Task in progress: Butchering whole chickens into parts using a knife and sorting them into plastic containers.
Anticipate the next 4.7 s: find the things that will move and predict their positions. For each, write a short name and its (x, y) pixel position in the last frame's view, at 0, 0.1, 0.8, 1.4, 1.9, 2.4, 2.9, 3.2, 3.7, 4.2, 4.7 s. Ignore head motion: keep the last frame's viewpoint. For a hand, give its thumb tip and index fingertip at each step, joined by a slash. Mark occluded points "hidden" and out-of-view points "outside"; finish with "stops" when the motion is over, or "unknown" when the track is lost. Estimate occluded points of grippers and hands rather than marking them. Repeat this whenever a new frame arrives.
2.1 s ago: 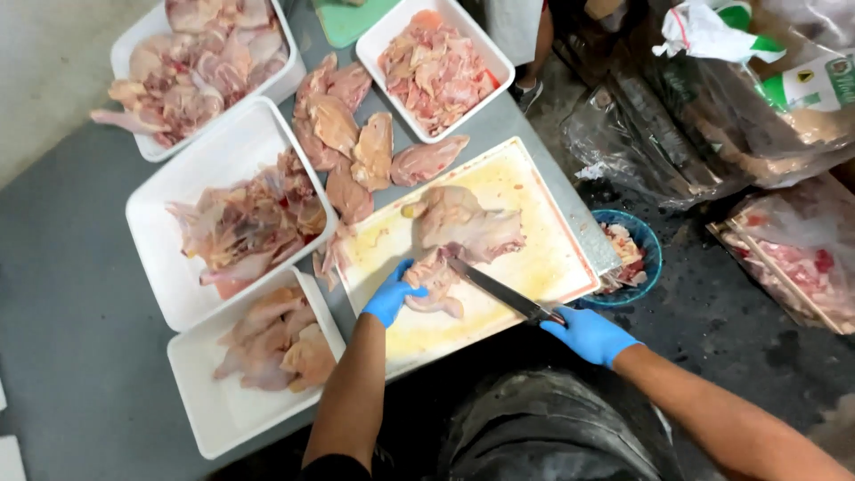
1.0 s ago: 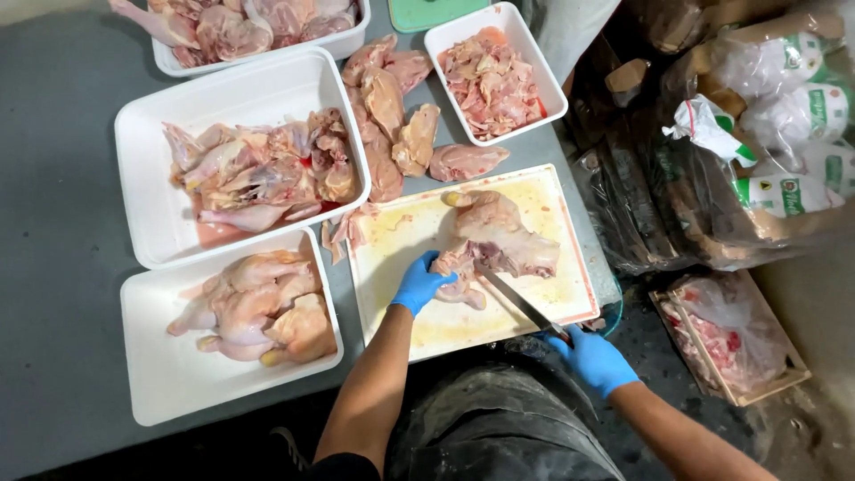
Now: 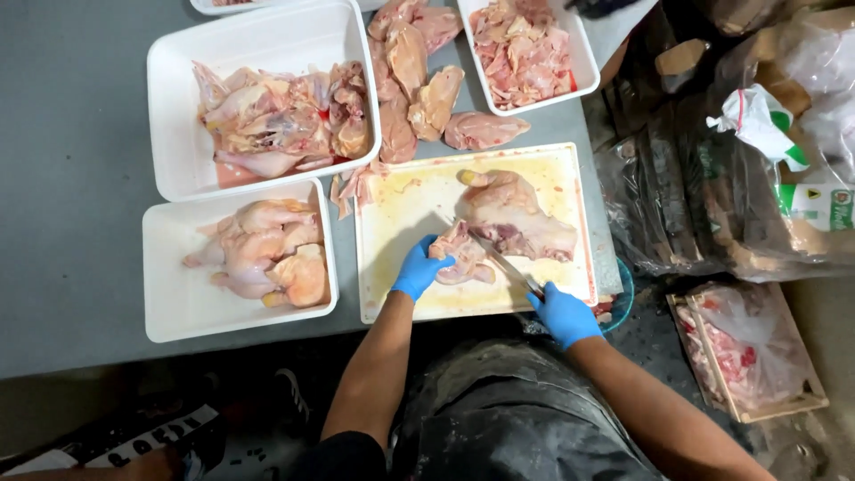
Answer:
large butcher knife: (505, 265) (514, 279) (534, 295) (536, 293) (528, 301) (487, 289) (481, 285) (461, 259) (483, 297) (476, 280) (486, 277)
raw chicken leg quarter: (461, 257) (457, 258) (440, 259) (218, 260) (270, 257) (414, 258) (404, 264) (402, 264) (401, 264) (402, 256) (315, 245)
left hand: (455, 255)/(447, 242) (452, 256)/(442, 243) (421, 258)/(417, 244) (225, 271)/(210, 278) (258, 272)/(263, 267) (405, 271)/(394, 237) (444, 273)/(443, 263) (441, 272)/(442, 266) (440, 265)/(438, 259) (439, 264)/(437, 257) (316, 235)/(306, 244)
right hand: (528, 296)/(544, 297) (541, 313)/(558, 314) (566, 328)/(582, 326) (568, 332)/(582, 332) (557, 342)/(570, 342) (502, 338)/(516, 330) (494, 337)/(508, 336) (473, 307)/(485, 310) (495, 349)/(510, 352) (489, 323)/(506, 325) (497, 321)/(514, 323)

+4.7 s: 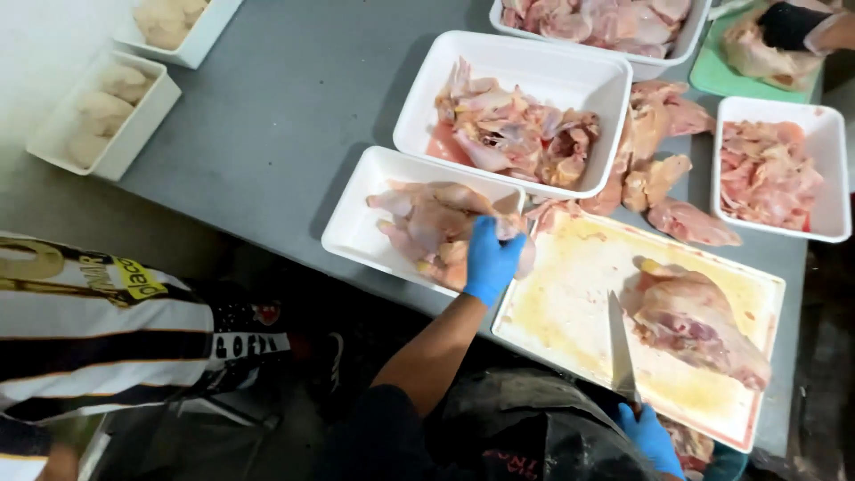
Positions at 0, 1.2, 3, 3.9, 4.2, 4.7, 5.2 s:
large butcher knife: (623, 354) outside hidden hidden outside (739, 376) (739, 369)
raw chicken back section: (697, 337) (697, 337) (667, 289) (646, 312) (676, 311) (711, 332) (699, 319)
raw chicken leg quarter: (679, 291) (679, 291) hidden hidden hidden (652, 312) (648, 315)
left hand: (518, 232)/(503, 236) (604, 351)/(609, 348) (687, 294)/(688, 291) (628, 309)/(637, 300) (646, 332)/(665, 306) (653, 319)/(688, 319) (626, 301)/(665, 306)
right hand: (619, 402)/(630, 414) outside unknown

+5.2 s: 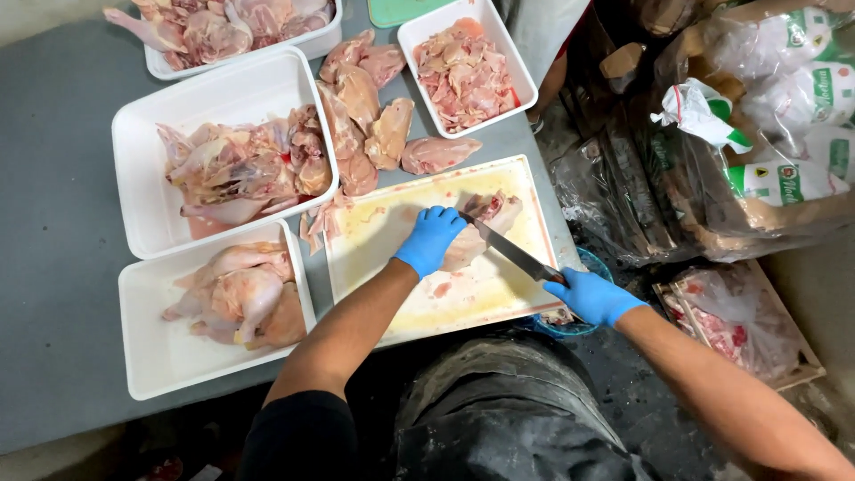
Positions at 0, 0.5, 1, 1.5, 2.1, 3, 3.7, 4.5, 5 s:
large butcher knife: (516, 254) (494, 266) (497, 285) (502, 275) (480, 210) (469, 283) (446, 277) (438, 288) (469, 298)
raw chicken back section: (481, 227) (481, 222) (481, 207) (477, 205) (469, 222) (460, 207) (455, 210) (449, 210) (445, 208)
raw chicken leg quarter: (452, 246) (450, 244) (450, 233) (451, 234) (429, 252) (442, 232) (427, 226) (404, 245) (397, 289)
left hand: (429, 246)/(457, 231) (422, 249)/(448, 232) (427, 244)/(444, 215) (430, 247)/(444, 217) (431, 262)/(438, 256) (424, 244)/(433, 223) (423, 246)/(413, 224) (395, 259)/(392, 250) (388, 286)/(383, 269)
right hand: (545, 283)/(558, 284) (504, 281)/(516, 282) (519, 318)/(528, 337) (520, 307)/(534, 316) (503, 237)/(523, 245) (481, 310)/(489, 332) (447, 295)/(461, 311) (446, 310)/(460, 324) (483, 336)/(503, 342)

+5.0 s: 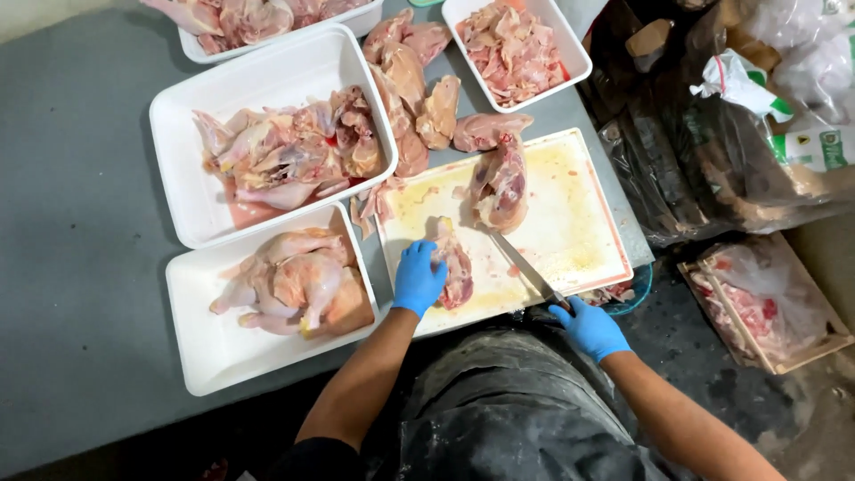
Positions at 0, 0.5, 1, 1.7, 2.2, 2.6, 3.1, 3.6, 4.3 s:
large butcher knife: (529, 273) (519, 283) (465, 229) (511, 276) (519, 271) (612, 294) (729, 321) (723, 284) (619, 273)
raw chicken back section: (502, 184) (502, 184) (502, 184) (502, 184) (502, 184) (502, 184) (502, 184) (528, 201) (516, 240)
raw chicken leg quarter: (452, 269) (459, 274) (462, 266) (416, 268) (281, 261) (269, 273) stops
left hand: (442, 266)/(436, 249) (462, 253)/(464, 244) (463, 258)/(465, 251) (429, 261)/(417, 277) (364, 268)/(345, 267) (488, 261)/(499, 253) (661, 308)/(666, 282) (512, 235)/(502, 193) (544, 248)/(540, 237)
right hand: (550, 308)/(566, 315) (542, 325)/(559, 326) (488, 266)/(503, 269) (529, 312)/(543, 316) (545, 316)/(566, 328) (620, 347)/(625, 364) (715, 373)/(716, 381) (733, 333)/(740, 355) (653, 311)/(648, 300)

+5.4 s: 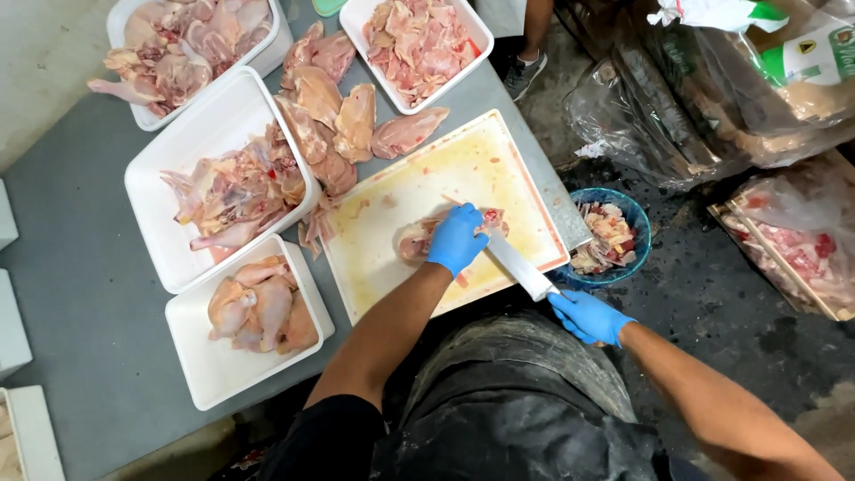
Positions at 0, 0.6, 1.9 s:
large butcher knife: (524, 271) (510, 290) (590, 265)
raw chicken back section: (441, 235) (462, 223) (454, 221)
left hand: (480, 235)/(478, 228) (455, 213)/(450, 208) (460, 259)/(445, 238)
right hand: (545, 296)/(559, 317) (554, 310)/(576, 331) (610, 307)/(621, 328)

